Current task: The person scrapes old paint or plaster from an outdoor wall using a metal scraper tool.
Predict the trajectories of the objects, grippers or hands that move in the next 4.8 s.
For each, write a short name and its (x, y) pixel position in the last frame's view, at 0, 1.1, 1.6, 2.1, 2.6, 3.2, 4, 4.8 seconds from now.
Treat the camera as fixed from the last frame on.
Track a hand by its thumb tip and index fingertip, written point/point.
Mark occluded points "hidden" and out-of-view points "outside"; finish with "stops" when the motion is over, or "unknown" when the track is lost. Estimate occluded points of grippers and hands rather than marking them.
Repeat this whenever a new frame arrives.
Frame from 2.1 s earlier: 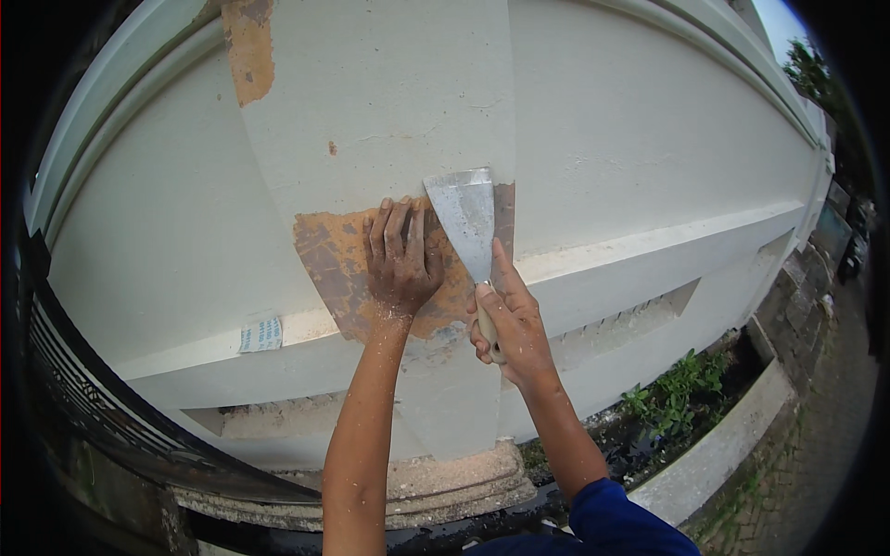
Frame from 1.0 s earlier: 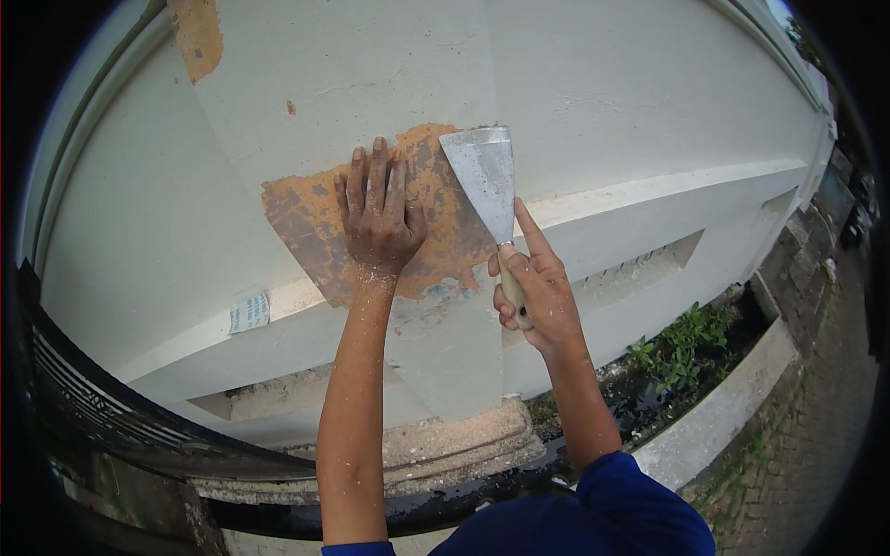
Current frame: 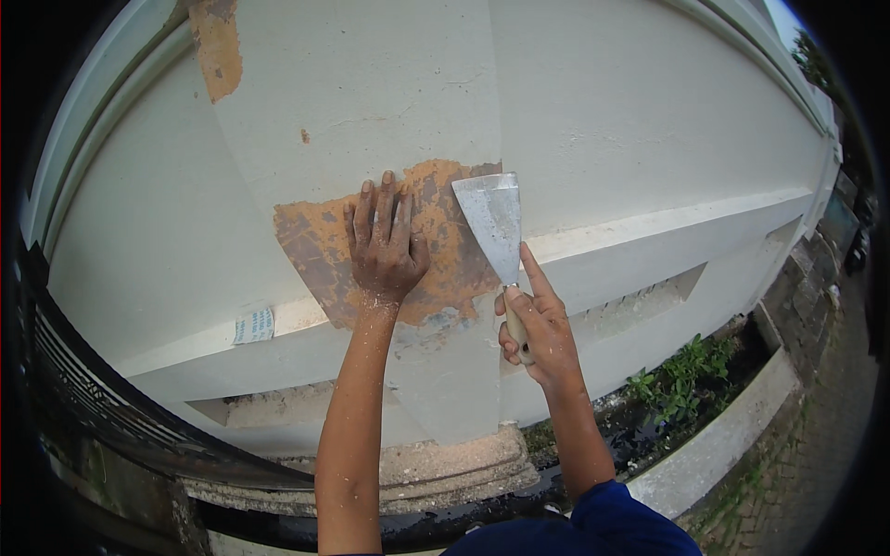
metal scraper with beige handle: (501, 252) (607, 482) (636, 452) (674, 459) (697, 472) (604, 384) (483, 247) (479, 240)
left hand: (405, 227)/(405, 191) (462, 203)/(412, 157) (436, 201)/(407, 148) (424, 206)/(389, 162) (442, 220)/(404, 177) (366, 188)/(345, 147) (389, 207)/(383, 162) (385, 203)/(386, 168)
right hand: (508, 283)/(519, 241) (604, 496)/(616, 475) (630, 472)/(644, 452) (667, 478)/(679, 459) (692, 487)/(702, 479) (606, 414)/(620, 379) (490, 285)/(504, 242) (489, 280)/(506, 241)

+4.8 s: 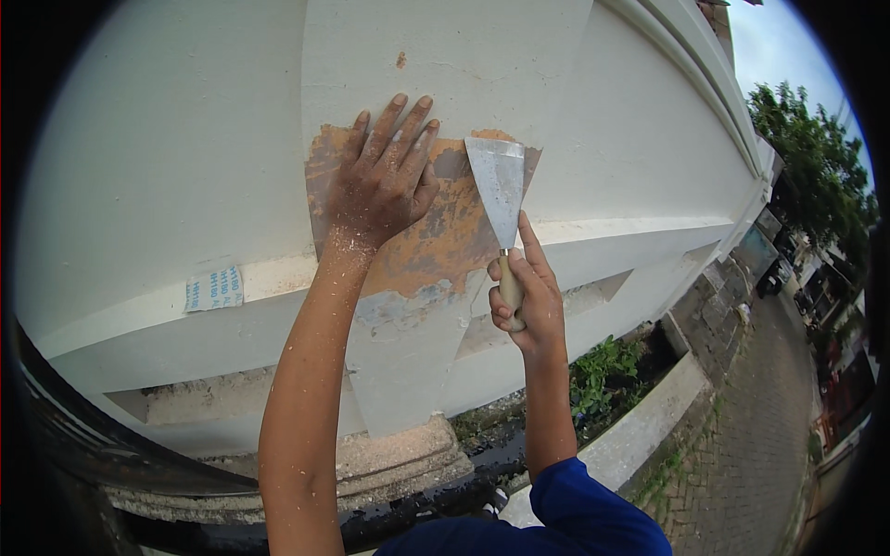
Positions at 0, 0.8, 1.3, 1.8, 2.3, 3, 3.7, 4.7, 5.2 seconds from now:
metal scraper with beige handle: (502, 218) (505, 220) (498, 229) (489, 225) (486, 224) (487, 229) (488, 223) (495, 219) (500, 227)

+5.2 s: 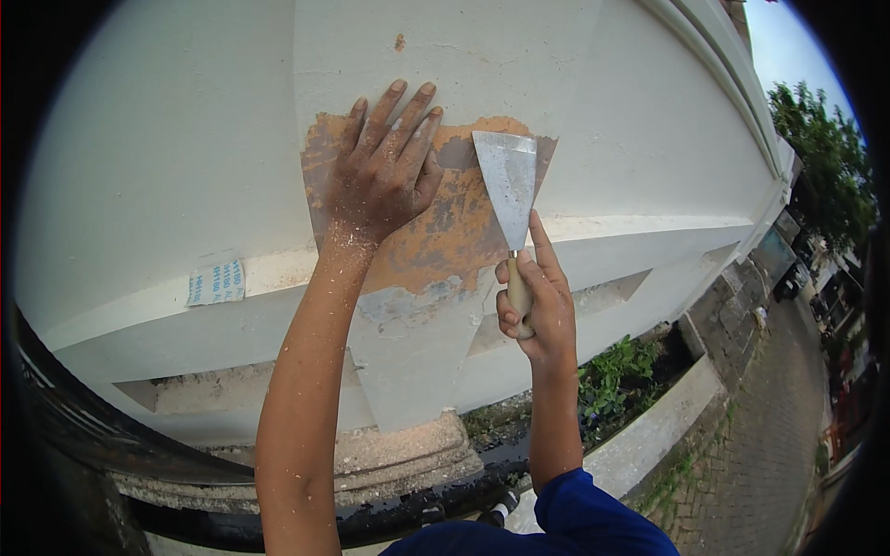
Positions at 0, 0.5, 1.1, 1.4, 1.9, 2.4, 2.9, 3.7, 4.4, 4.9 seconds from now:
metal scraper with beige handle: (512, 217) (514, 216) (507, 207) (507, 210) (504, 217) (509, 217) (513, 201) (519, 213) (529, 196) (532, 211)
right hand: (524, 249)/(530, 216) (525, 247)/(530, 213) (520, 241)/(526, 206) (520, 244)/(524, 210) (520, 250)/(525, 214) (523, 247)/(527, 211) (527, 239)/(533, 202) (533, 247)/(538, 211) (539, 238)/(543, 203) (541, 245)/(546, 212)

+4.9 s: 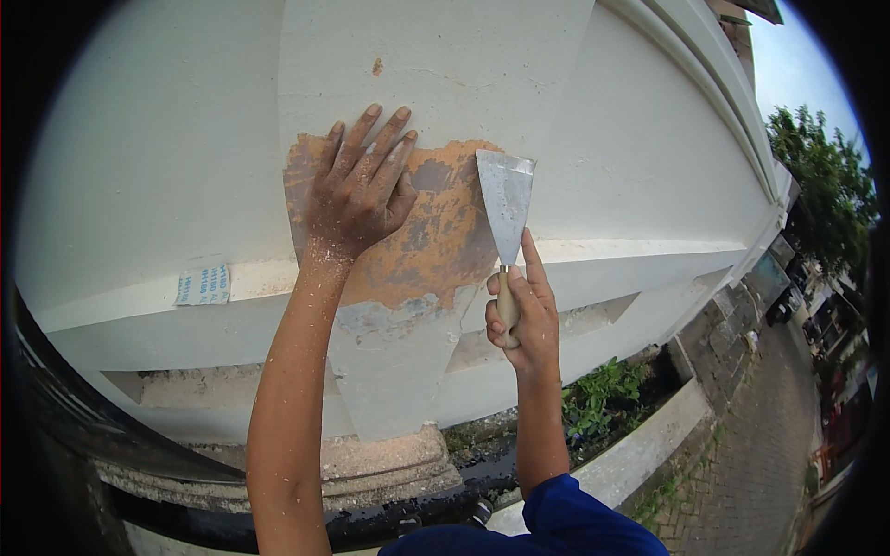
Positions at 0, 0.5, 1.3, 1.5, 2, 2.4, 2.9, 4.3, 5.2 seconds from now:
metal scraper with beige handle: (506, 234) (499, 234) (464, 375) (496, 464) (525, 482) (519, 473) (519, 439) (520, 239) (525, 230)
left hand: (392, 172)/(410, 139) (385, 172)/(402, 140) (382, 165)/(385, 119) (406, 160)/(378, 102) (447, 216)/(469, 170) (442, 75)/(463, 19) (442, 110)/(458, 48) (446, 188)/(456, 148) (450, 187)/(460, 151)
right hand: (512, 269)/(521, 235) (512, 264)/(517, 229) (478, 397)/(479, 367) (500, 480)/(504, 457) (524, 498)/(533, 480) (519, 491)/(527, 470) (525, 461)/(528, 436) (535, 273)/(530, 243) (537, 269)/(536, 239)

